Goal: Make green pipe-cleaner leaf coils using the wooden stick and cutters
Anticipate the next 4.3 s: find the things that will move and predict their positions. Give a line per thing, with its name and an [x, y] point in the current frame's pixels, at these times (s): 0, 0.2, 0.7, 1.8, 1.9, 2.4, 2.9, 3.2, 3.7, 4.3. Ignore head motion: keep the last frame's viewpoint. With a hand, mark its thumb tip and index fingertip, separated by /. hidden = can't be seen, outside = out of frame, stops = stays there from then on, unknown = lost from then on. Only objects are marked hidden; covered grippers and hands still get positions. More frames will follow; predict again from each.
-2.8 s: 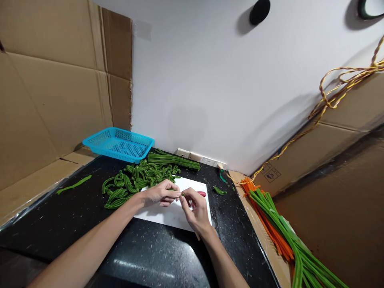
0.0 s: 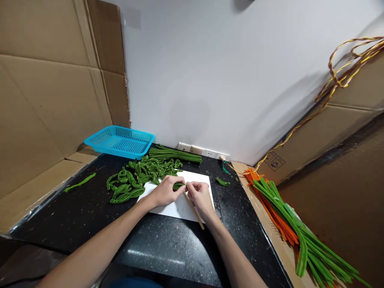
left hand: [185, 187]/[186, 191] [185, 186]/[184, 189] [185, 184]/[180, 189] [188, 181]/[185, 186] [187, 178]/[182, 185] [190, 180]/[185, 188] [189, 184]/[185, 189] [184, 190]/[185, 195] [185, 183]/[180, 187] [189, 185]/[186, 188]
right hand: [187, 181]/[186, 195] [189, 186]/[185, 181] [185, 189]/[183, 185] [188, 180]/[187, 184] [187, 183]/[185, 182] [190, 183]/[187, 183] [187, 180]/[190, 191] [187, 181]/[195, 192] [188, 184]/[187, 186] [189, 181]/[190, 191]

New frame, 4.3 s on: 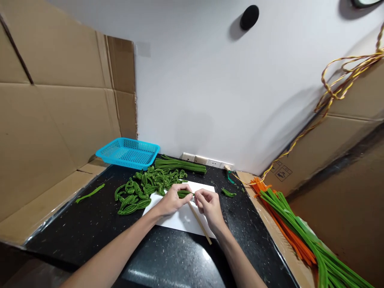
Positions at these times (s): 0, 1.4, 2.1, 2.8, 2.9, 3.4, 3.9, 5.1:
green pipe-cleaner leaf coil: [184, 194] [196, 193] [198, 196] [198, 192] [199, 192] [198, 193] [199, 194] [193, 200]
left hand: [194, 196]/[191, 199] [201, 195]/[198, 207] [204, 204]/[196, 215] [198, 192]/[193, 199] [200, 193]/[194, 199] [200, 196]/[192, 205] [202, 199]/[193, 208] [191, 201]/[181, 205]
right hand: [194, 192]/[196, 202] [201, 188]/[204, 205] [199, 191]/[207, 206] [200, 187]/[203, 201] [200, 187]/[202, 199] [198, 189]/[198, 198] [198, 191]/[198, 200] [204, 191]/[202, 194]

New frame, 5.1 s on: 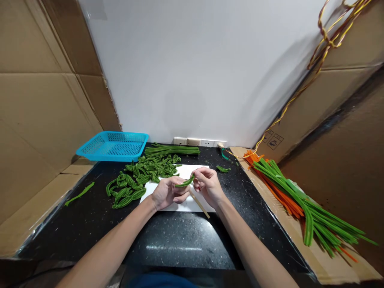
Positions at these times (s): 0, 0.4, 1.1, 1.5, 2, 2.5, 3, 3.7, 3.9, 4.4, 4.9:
green pipe-cleaner leaf coil: [185, 182] [183, 177] [187, 172] [190, 175] [192, 179] [192, 179] [193, 176] [194, 178] [190, 182] [188, 181] [188, 179]
left hand: [184, 184]/[174, 189] [183, 177]/[175, 183] [188, 174]/[182, 183] [191, 177]/[182, 185] [194, 181]/[183, 189] [193, 182]/[182, 190] [196, 182]/[187, 191] [197, 183]/[194, 197] [197, 185]/[190, 199] [193, 183]/[187, 198] [194, 184]/[193, 193]
right hand: [195, 172]/[195, 175] [192, 171]/[190, 172] [207, 162]/[205, 161] [195, 167]/[194, 172] [209, 161]/[208, 167] [211, 162]/[211, 169] [192, 175]/[191, 180] [191, 177]/[190, 178] [190, 179]/[189, 181] [190, 179]/[186, 179] [188, 181]/[186, 178]

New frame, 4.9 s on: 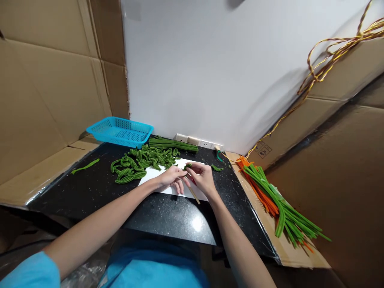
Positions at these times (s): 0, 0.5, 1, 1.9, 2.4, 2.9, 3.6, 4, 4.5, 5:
green pipe-cleaner leaf coil: hidden hidden hidden hidden [183, 169] [186, 174] [185, 179] [186, 180] stops
left hand: [191, 172]/[189, 181] [188, 164]/[185, 178] [186, 164]/[180, 175] [155, 147]/[154, 150] [178, 169]/[178, 171] [183, 173]/[180, 187] [186, 177]/[179, 196] [186, 178]/[181, 195] [188, 179]/[183, 198] [188, 180]/[183, 199]
right hand: [187, 169]/[185, 167] [188, 158]/[184, 165] [205, 165]/[201, 164] [197, 174]/[194, 160] unknown

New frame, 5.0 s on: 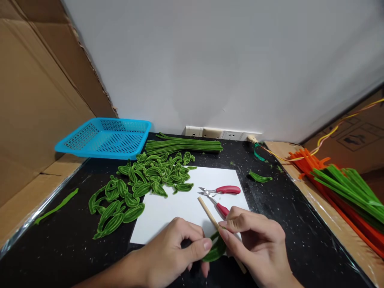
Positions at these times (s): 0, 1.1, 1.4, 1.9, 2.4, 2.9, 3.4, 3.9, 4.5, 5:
green pipe-cleaner leaf coil: [215, 246] [207, 233] [209, 232] [207, 234] [190, 195] hidden hidden hidden hidden hidden
red-handled cutters: [218, 197] [218, 197] [218, 197] [218, 197] [218, 197] [220, 201] [250, 186] [257, 188] [268, 185] [267, 185]
left hand: [215, 241]/[210, 281] [212, 239]/[204, 261] [207, 237]/[197, 252] [206, 234]/[191, 249] [191, 199]/[187, 218] [142, 170]/[165, 174] [160, 173]/[169, 161] [175, 138]/[179, 138] [177, 141]/[180, 141] [176, 141]/[178, 143]
right hand: [221, 224]/[226, 244] [219, 235]/[201, 220] [217, 233]/[204, 218] [221, 234]/[204, 220] [224, 207]/[223, 178] [219, 206]/[212, 187] [240, 185]/[245, 168] [274, 181]/[245, 174] [292, 181]/[254, 166] [292, 187]/[253, 163]

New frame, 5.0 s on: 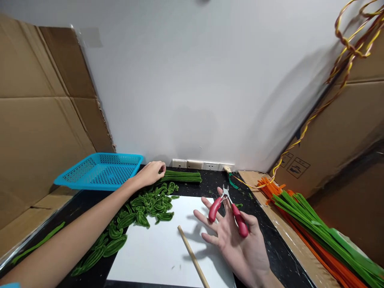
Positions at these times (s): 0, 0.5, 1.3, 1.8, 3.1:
red-handled cutters: [227, 209] [219, 212] [218, 213] [215, 210] [191, 238]
straight green pipe cleaner: hidden [166, 172] [168, 213] [172, 211] [185, 219]
left hand: [162, 172]/[164, 173] [164, 174]/[162, 174] [168, 211]/[167, 204] [173, 206]/[173, 211] [183, 251]/[182, 229]
right hand: [239, 208]/[217, 190] [229, 213]/[211, 194] [227, 211]/[211, 193] [214, 219]/[210, 196] [195, 238]/[185, 219]

